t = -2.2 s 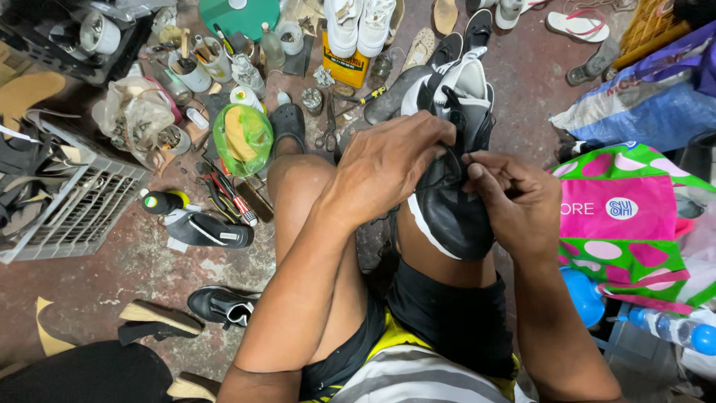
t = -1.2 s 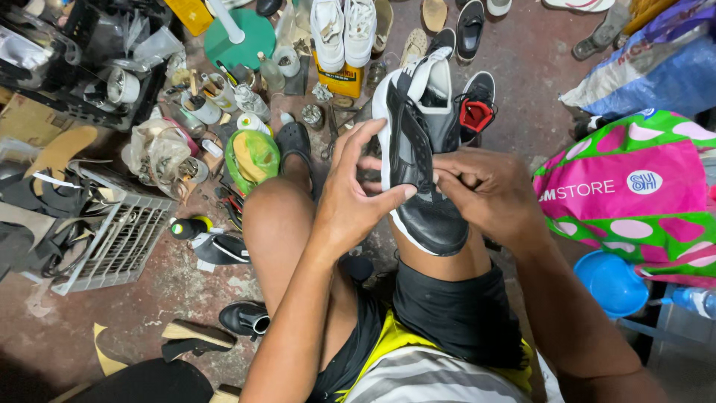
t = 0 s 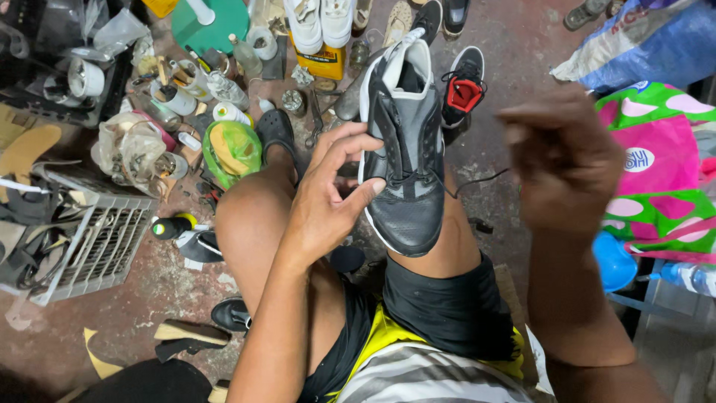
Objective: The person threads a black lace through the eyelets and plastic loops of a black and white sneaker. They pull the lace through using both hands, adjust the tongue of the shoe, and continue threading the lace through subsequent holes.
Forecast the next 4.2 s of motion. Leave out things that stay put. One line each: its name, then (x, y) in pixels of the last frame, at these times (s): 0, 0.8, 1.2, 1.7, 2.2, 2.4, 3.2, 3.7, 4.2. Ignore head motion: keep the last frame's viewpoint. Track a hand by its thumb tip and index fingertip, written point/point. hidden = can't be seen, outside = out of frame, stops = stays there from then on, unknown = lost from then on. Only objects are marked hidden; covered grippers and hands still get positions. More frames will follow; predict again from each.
black shoelace: (418, 178) (408, 181) (411, 185) (389, 188) (384, 188) (383, 188) (413, 187) (409, 187) (403, 190)
left hand: (381, 188)/(377, 147) (381, 190)/(373, 150) (389, 187)/(369, 154) (369, 171)/(376, 160) (362, 172)/(376, 148) (363, 173)/(375, 153) (389, 186)/(383, 155) (383, 182)/(383, 156) (383, 183)/(383, 164)
right hand: (509, 133)/(508, 120) (432, 173)/(427, 165) (433, 176)/(427, 168) (404, 176)/(401, 164) (393, 178)/(391, 171) (395, 178)/(389, 170) (414, 171)/(414, 174) (412, 170)/(420, 180) (410, 172)/(416, 184)

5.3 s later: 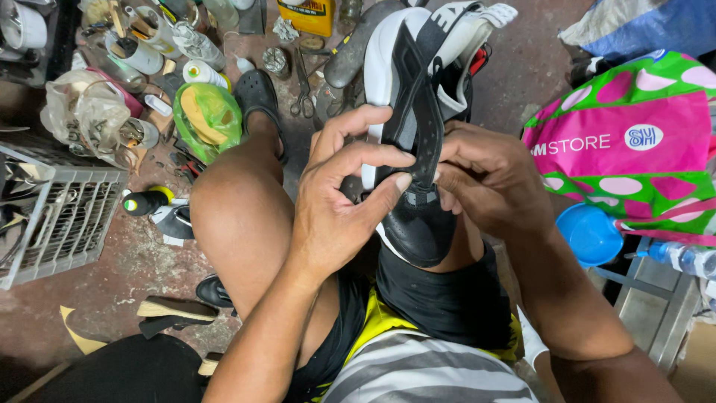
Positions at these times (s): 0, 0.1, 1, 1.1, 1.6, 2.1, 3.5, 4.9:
black and white sneaker: (420, 132) (418, 132) (426, 128) (428, 125) (419, 134) (389, 137) (385, 141) (370, 153)
black shoelace: (425, 188) (424, 189) (420, 186) (418, 183) (416, 173) (379, 181) (371, 186) (355, 197)
left hand: (404, 185)/(405, 160) (405, 184)/(406, 158) (404, 179)/(398, 164) (404, 181)/(398, 169) (377, 174)/(376, 169) (332, 184)/(327, 186) (341, 220)/(340, 209) outside/(148, 396)
right hand: (434, 169)/(423, 171) (433, 171)/(426, 173) (429, 166)/(457, 165) (432, 165)/(458, 163) (460, 140)/(439, 129) (424, 183)/(428, 168) (417, 167)/(427, 163) (383, 159)/(388, 124)

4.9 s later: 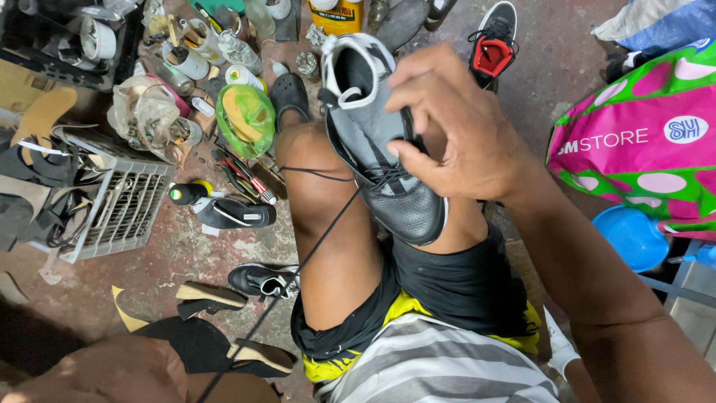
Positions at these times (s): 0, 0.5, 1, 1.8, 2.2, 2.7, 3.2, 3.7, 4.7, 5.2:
black and white sneaker: (381, 140) (388, 140) (384, 137) (371, 140) (368, 132) stops
black shoelace: (367, 182) (392, 181) (410, 175) (401, 175) (310, 196) (377, 184) (379, 191) (379, 188) (386, 194) (392, 191)
left hand: (190, 367)/(177, 350) (264, 268)/(254, 245) (398, 172)/(386, 165) (391, 160)/(387, 150) (378, 167)/(376, 152) (373, 172)/(373, 165) (369, 178)/(373, 175) (370, 173)/(374, 171) (376, 177)/(381, 167) (382, 179)/(372, 169)
right hand: (396, 146)/(399, 111) (415, 133)/(421, 130) (426, 137)/(427, 137) (409, 135)/(414, 131) (397, 170)/(411, 136) (391, 184)/(409, 150) (397, 177)/(406, 152) (398, 178)/(408, 153) (399, 182)/(410, 159) (402, 187)/(411, 166)

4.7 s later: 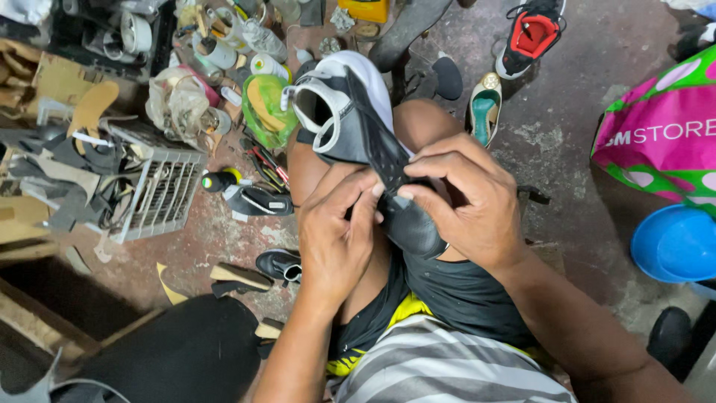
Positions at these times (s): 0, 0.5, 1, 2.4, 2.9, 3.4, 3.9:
black and white sneaker: (371, 148) (370, 144) (369, 154) (347, 175) (357, 168) (366, 165) (360, 167)
black shoelace: (388, 201) (395, 198) (388, 191) (431, 195) (437, 194) (396, 201) (415, 193)
left hand: (378, 184)/(384, 173) (386, 185)/(374, 175) (382, 203)/(369, 171) (323, 188)/(329, 185) (377, 225)/(317, 200) (337, 220)/(333, 227) (272, 206)/(272, 208)
right hand: (402, 189)/(413, 167) (406, 194)/(414, 173) (427, 184)/(428, 176) outside outside unknown

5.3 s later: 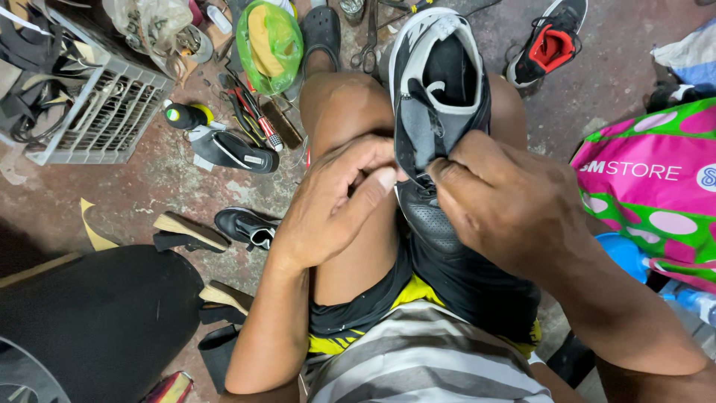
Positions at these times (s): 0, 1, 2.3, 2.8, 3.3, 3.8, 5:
black and white sneaker: (436, 129) (444, 123) (441, 125) (443, 125) (451, 131) (442, 133) (434, 136)
black shoelace: (425, 188) (419, 178) (421, 182) (424, 186) (431, 174) (412, 178) (412, 182)
left hand: (392, 173)/(402, 157) (407, 180)/(402, 169) (411, 185)/(402, 171) (416, 186)/(407, 174) (353, 173)/(349, 167) (225, 166)/(222, 167) (231, 364)/(228, 348)
right hand: (440, 186)/(433, 170) (434, 181)/(432, 172) (436, 173)/(441, 168) (437, 177)/(446, 176) (485, 154)/(470, 137) (477, 159)/(465, 146) (440, 152)/(485, 152)

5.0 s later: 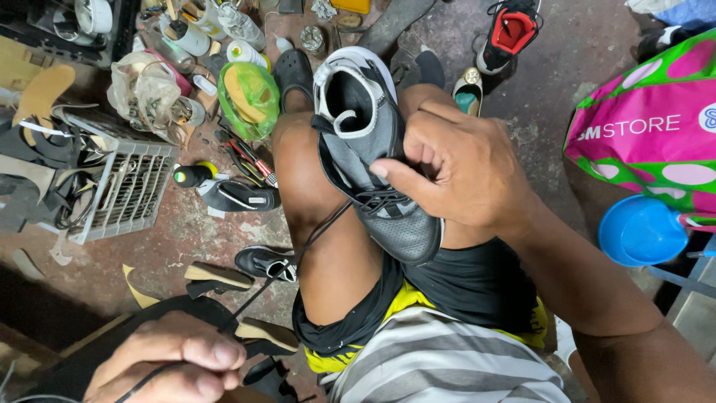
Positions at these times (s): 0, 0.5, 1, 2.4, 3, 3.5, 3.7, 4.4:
black shoelace: (367, 200) (374, 200) (383, 203) (388, 208) (394, 204) (397, 192) stops
left hand: (212, 398)/(208, 384) (166, 379)/(175, 356) (344, 245)/(340, 227) (368, 196)/(372, 182) (382, 197)/(383, 182) (335, 173)/(350, 161) (331, 176)/(345, 163) (330, 218)/(325, 213)
right hand: (385, 167)/(429, 159) (417, 153)/(434, 167) (420, 154)/(434, 170) (406, 198)/(400, 174) (406, 207)/(406, 178) (591, 99)/(573, 105) (627, 101)/(604, 121) (601, 67)/(595, 94)

